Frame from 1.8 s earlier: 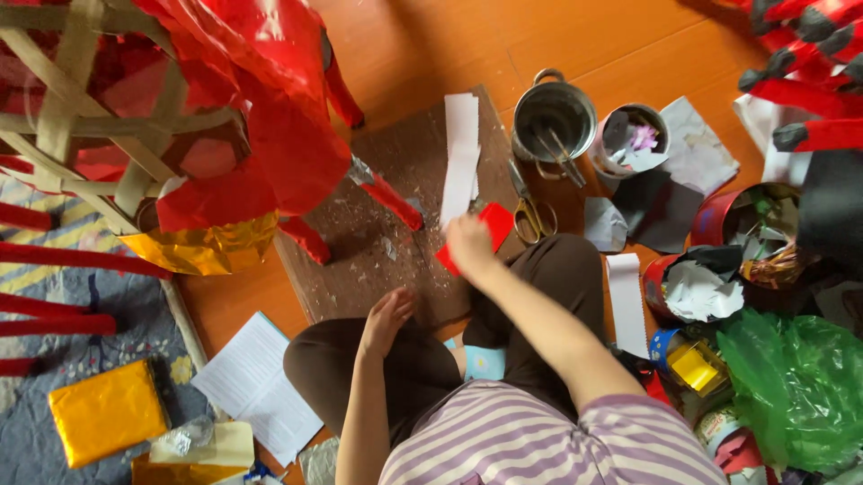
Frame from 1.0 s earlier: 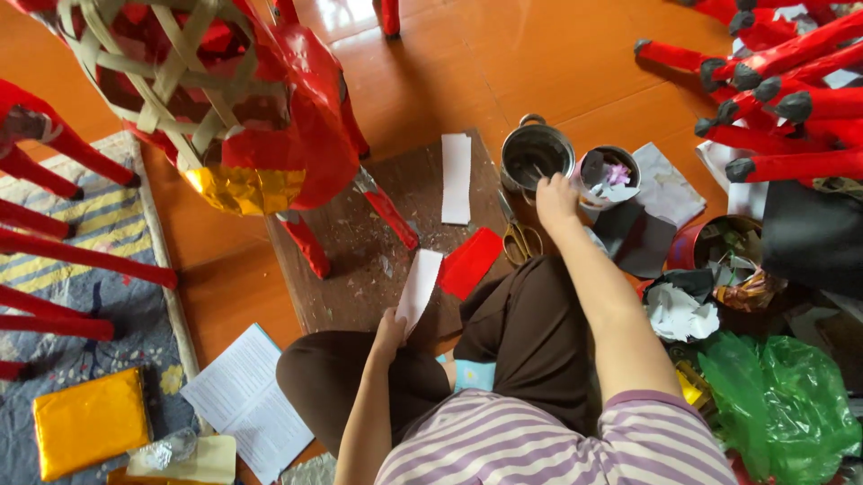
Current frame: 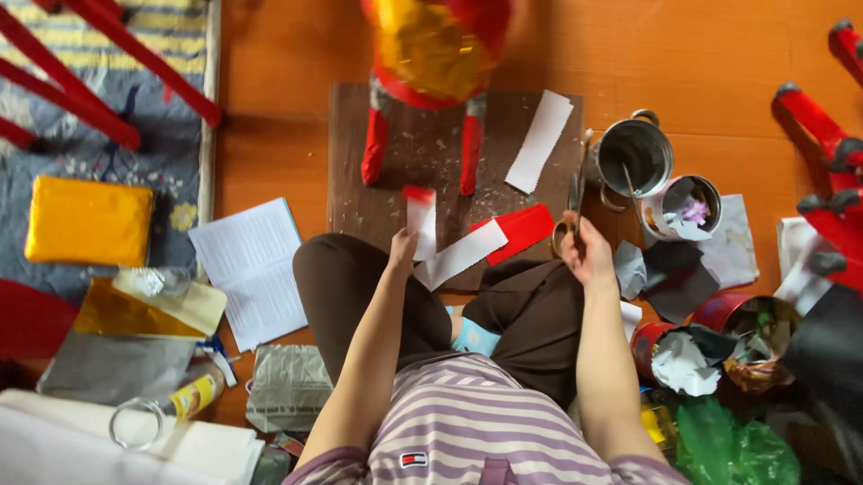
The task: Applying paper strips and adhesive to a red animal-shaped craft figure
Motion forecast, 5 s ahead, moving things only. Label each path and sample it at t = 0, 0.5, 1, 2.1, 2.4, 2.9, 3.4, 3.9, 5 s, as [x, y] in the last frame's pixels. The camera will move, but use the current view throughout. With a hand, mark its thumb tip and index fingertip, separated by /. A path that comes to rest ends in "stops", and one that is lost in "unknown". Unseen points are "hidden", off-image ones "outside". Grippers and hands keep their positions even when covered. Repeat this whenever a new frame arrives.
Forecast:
long red-and-white serrated paper strip: [422, 222] [430, 214] [427, 211] [428, 217] [430, 215] [423, 213] [436, 229] [433, 222] outside
thin glue brush: [581, 178] [436, 201] [440, 257] [421, 190] [421, 192] [420, 195] [618, 195] [629, 196] [629, 196]
left hand: [419, 232]/[420, 228] [426, 239]/[424, 235] [429, 241]/[433, 243] [426, 245]/[428, 246] [427, 244]/[426, 245] [424, 245]/[425, 244] [437, 244]/[440, 243] [423, 223]/[393, 187] outside
right hand: [578, 220]/[565, 211] [462, 224]/[448, 214] [461, 289]/[457, 277] [441, 223]/[433, 211] [462, 228]/[453, 216] [437, 224]/[435, 208] [607, 218]/[629, 192] [460, 211]/[457, 208] outside

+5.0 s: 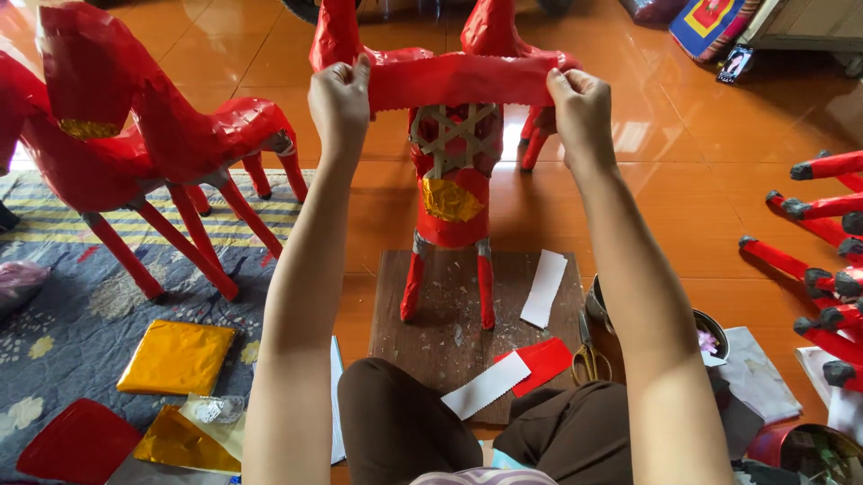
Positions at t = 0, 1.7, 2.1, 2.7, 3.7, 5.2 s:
short red-and-white paper strip: [541, 364] [541, 364] [541, 364] [542, 354] [538, 361] [578, 341]
left hand: [366, 57]/[361, 95] [413, 142]/[430, 140] [379, 190]/[393, 177] [468, 381]/[473, 376] [473, 387]/[474, 385] [469, 392]/[470, 391]
right hand: [552, 72]/[555, 103] [495, 148]/[488, 156] [527, 193]/[526, 193] [537, 365]/[539, 361] [555, 353]/[563, 348] [558, 347]/[561, 347]

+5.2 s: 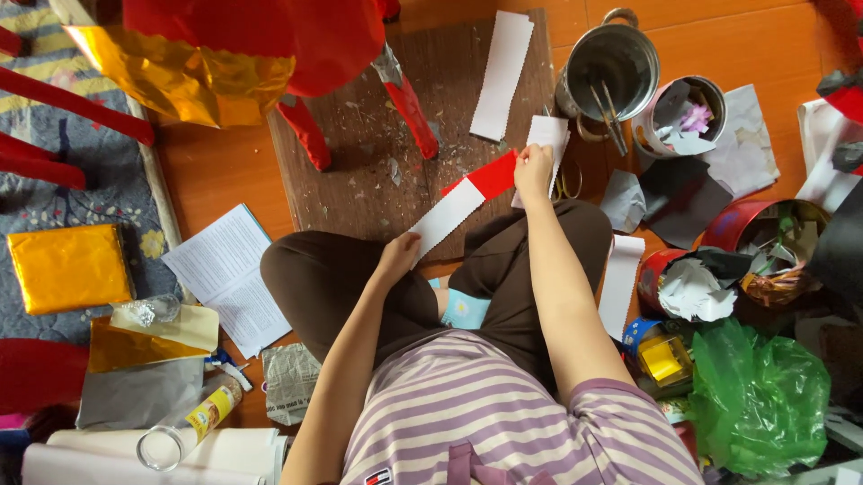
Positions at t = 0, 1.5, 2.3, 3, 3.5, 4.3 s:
red-and-white serrated paper strip: [494, 175] [487, 182] [419, 214] [405, 206] [402, 208] [414, 202]
thin glue brush: [610, 120] [610, 120] [610, 120] [613, 92] [562, 109] [407, 205]
short red-and-white paper strip: [542, 151] [513, 125] stops
left hand: [418, 239]/[420, 234] [419, 241]/[422, 235] [407, 216]/[422, 219] [410, 234]/[404, 215] [404, 214]/[395, 196] [410, 222]/[401, 215]
right hand: [518, 160]/[522, 160] [508, 175]/[505, 172] [418, 259]/[414, 254] [616, 112]/[616, 114] [554, 144]/[548, 141] [437, 226]/[428, 216]

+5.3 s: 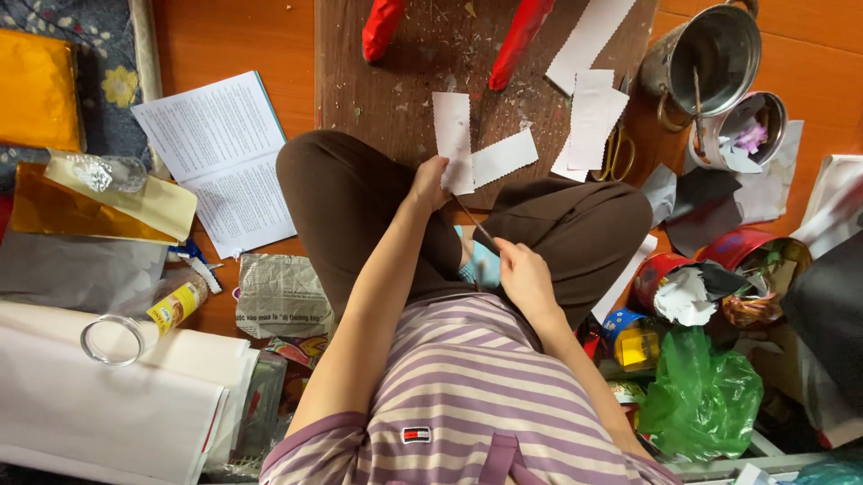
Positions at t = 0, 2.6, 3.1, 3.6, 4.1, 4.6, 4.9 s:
red-and-white serrated paper strip: [453, 140] [433, 145] [477, 160] [557, 126] hidden hidden hidden
thin glue brush: [476, 225] [630, 59] [610, 117] [610, 117] [610, 117] hidden hidden
left hand: [449, 157]/[441, 160] [413, 130]/[439, 131] [452, 141]/[471, 168] [435, 132]/[432, 103] unknown
right hand: [506, 254]/[498, 241] [664, 76]/[683, 45] [516, 179]/[513, 178] [727, 146]/[720, 145] unknown

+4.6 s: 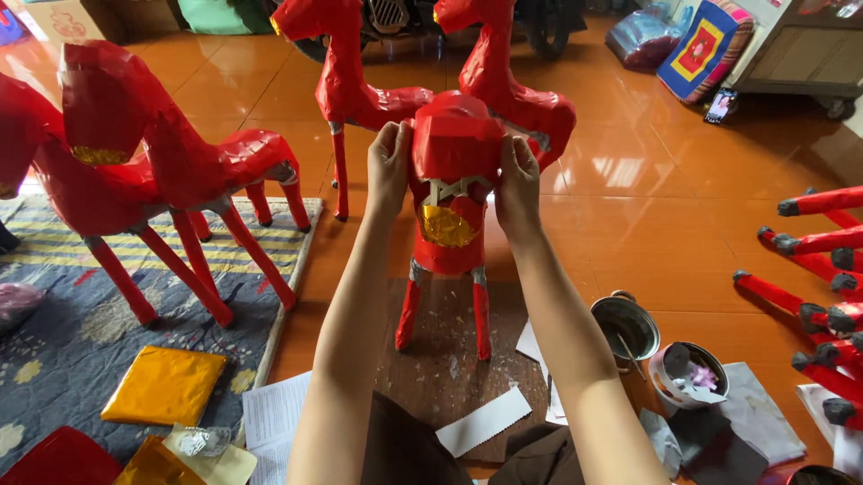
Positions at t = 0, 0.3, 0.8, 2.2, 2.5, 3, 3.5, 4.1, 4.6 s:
long red-and-white serrated paper strip: [483, 422] [483, 422] [483, 422] [493, 417] [495, 413] [447, 380] [454, 386] [457, 391] [453, 378]
thin glue brush: hidden hidden hidden [563, 332] [569, 331] [592, 328] [467, 380] [455, 383] [474, 424]
left hand: [403, 121]/[410, 143] [407, 123]/[414, 142] [403, 153]/[411, 123] [463, 441]/[449, 416] [453, 424]/[452, 417] [441, 407]/[432, 398] [456, 413]/[451, 413] [460, 422]/[455, 416] [451, 402]/[447, 412]
right hand: [508, 137]/[499, 155] [503, 136]/[500, 146] [516, 136]/[494, 111] [555, 380]/[563, 360] [572, 381]/[572, 363] [598, 364]/[590, 355] [489, 419]/[487, 412] [489, 429]/[476, 410] [507, 477]/[494, 459]

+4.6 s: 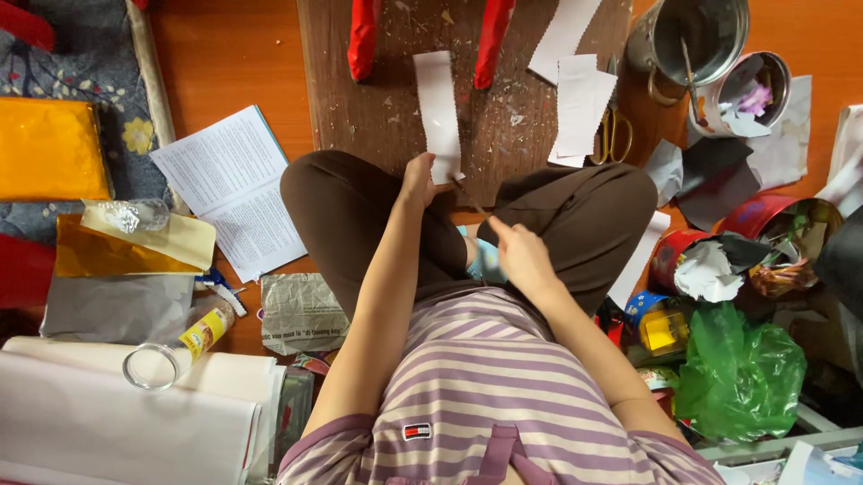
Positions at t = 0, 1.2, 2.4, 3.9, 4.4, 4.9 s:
long red-and-white serrated paper strip: [438, 115] [446, 146] [454, 159] outside outside outside
thin glue brush: [473, 201] [463, 124] [694, 101] stops
left hand: [437, 150]/[431, 156] [449, 182]/[448, 178] [451, 174]/[458, 162] unknown
right hand: [504, 241]/[490, 221] [485, 165]/[474, 144] [571, 125]/[566, 110] unknown

